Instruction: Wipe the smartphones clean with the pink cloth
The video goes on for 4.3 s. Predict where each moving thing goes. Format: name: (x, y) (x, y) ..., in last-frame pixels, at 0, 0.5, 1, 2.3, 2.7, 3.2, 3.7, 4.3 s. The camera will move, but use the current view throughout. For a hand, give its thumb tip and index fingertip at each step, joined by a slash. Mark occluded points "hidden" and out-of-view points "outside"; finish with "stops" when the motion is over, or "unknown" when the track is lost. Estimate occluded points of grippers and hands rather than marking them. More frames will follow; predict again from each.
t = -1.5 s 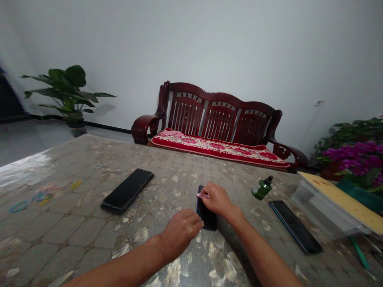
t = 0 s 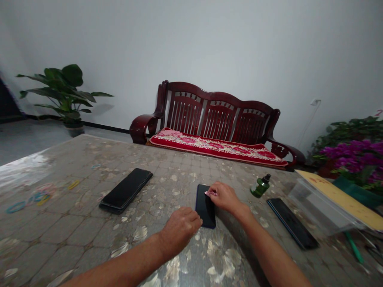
small pink cloth: (209, 193) (210, 196) (209, 200) (204, 194) (203, 194) (206, 194) (207, 200) (209, 198)
right hand: (208, 192)/(209, 194) (209, 195)/(210, 197) (209, 199)/(209, 201) (203, 195)/(204, 197) (202, 195)/(202, 198) (205, 196)/(204, 198) (206, 202)/(207, 205) (207, 199)/(208, 202)

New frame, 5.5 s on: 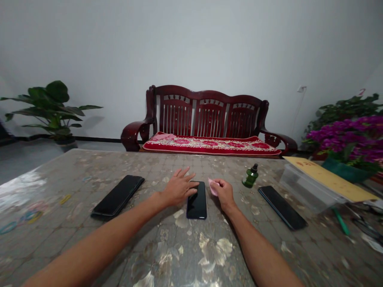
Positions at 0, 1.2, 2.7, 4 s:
smartphone with purple-blue back: (197, 199) (191, 197) stops
small pink cloth: (213, 187) (212, 188) (205, 190) (191, 188)
left hand: (195, 191)/(198, 186) (175, 202)/(176, 194) (176, 204)/(179, 182) (177, 205)/(181, 181)
right hand: (211, 183)/(210, 184) (209, 184)/(208, 185) (205, 190)/(206, 193) (196, 187)/(194, 190)

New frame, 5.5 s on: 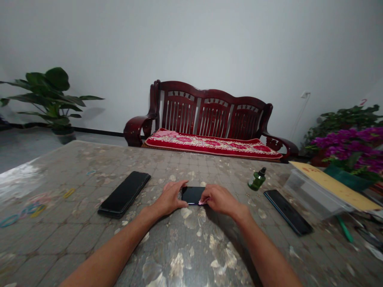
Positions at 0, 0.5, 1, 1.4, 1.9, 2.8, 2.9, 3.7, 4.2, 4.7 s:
small pink cloth: (202, 203) (196, 199) (201, 189) (201, 186) (190, 191) (207, 191) (214, 188) (212, 191) (203, 191) (198, 192)
right hand: (209, 200)/(202, 203) (200, 198)/(195, 201) (204, 190)/(201, 191) (205, 188)/(200, 189) (195, 192)/(189, 194) (210, 191)/(206, 193) (214, 189)/(211, 191) (213, 191)/(211, 194) (206, 191)/(202, 194) (202, 193)/(198, 195)

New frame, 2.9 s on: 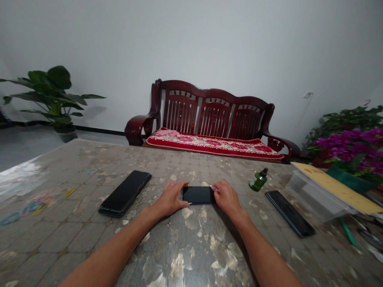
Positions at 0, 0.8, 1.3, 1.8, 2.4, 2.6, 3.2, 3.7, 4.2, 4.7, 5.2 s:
small pink cloth: (215, 188) (212, 191) (204, 191) (198, 192) (200, 190) (198, 191) (198, 193) (209, 190) (217, 186) (219, 184) (219, 184)
left hand: (186, 204)/(189, 184) (187, 204)/(189, 185) (186, 204)/(189, 185) (187, 204)/(190, 184) (187, 205)/(190, 185) (187, 205)/(190, 185) (187, 204)/(190, 186) (187, 204)/(191, 189) (189, 205)/(193, 192) (191, 203)/(194, 195) (191, 206)/(193, 198)
right hand: (215, 189)/(212, 192) (213, 191)/(212, 194) (206, 191)/(203, 194) (202, 193)/(198, 195) (203, 192)/(198, 192) (202, 193)/(196, 194) (202, 194)/(197, 196) (211, 191)/(208, 193) (217, 185)/(216, 188) stops

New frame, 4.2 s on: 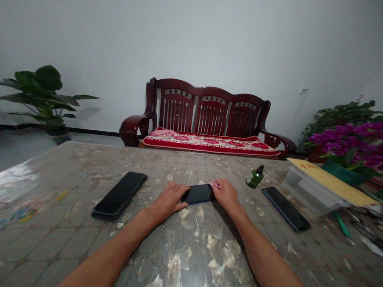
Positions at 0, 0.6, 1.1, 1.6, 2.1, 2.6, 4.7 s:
smartphone with purple-blue back: (197, 194) (200, 194) (201, 196) (200, 196) (197, 199) (199, 207) hidden
small pink cloth: (214, 185) (216, 182) (217, 183) (215, 182) (209, 182) (195, 177) (196, 189)
left hand: (186, 205)/(190, 192) (188, 203)/(191, 194) (188, 206)/(190, 197) (191, 210)/(189, 199) (191, 214)/(187, 201) (195, 230)/(193, 214) unknown
right hand: (215, 184)/(213, 187) (215, 182)/(213, 184) (213, 182)/(212, 186) (211, 180)/(210, 183) (208, 181)/(206, 182) (193, 177)/(192, 179) (199, 191)/(194, 193)

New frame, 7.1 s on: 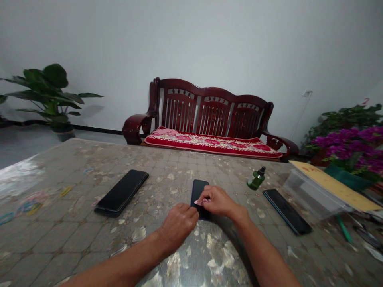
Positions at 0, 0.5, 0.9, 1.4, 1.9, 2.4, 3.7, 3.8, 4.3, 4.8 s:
smartphone with purple-blue back: (200, 200) (199, 196) (199, 196) (199, 198) (201, 196) (200, 194) (193, 191) (193, 191) (194, 193) (195, 194)
small pink cloth: (200, 202) (209, 181) (208, 178) (210, 179) (212, 176) (214, 176) (216, 175) (217, 176) (212, 179) (212, 181)
left hand: (194, 219)/(196, 219) (194, 213)/(195, 207) (200, 217)/(197, 197) (196, 217)/(199, 200) (193, 211)/(200, 199) (188, 206)/(194, 196) (184, 194)/(185, 197) (186, 194)/(186, 197) (187, 194)/(184, 186) (187, 210)/(187, 187)
right hand: (203, 202)/(197, 204) (205, 181)/(204, 183) (207, 178)/(206, 179) (210, 180)/(207, 180) (212, 178)/(210, 177) (212, 175)/(211, 174) (215, 172)/(213, 172) (215, 173)/(214, 173) (211, 176)/(210, 176) (210, 180)/(209, 179)

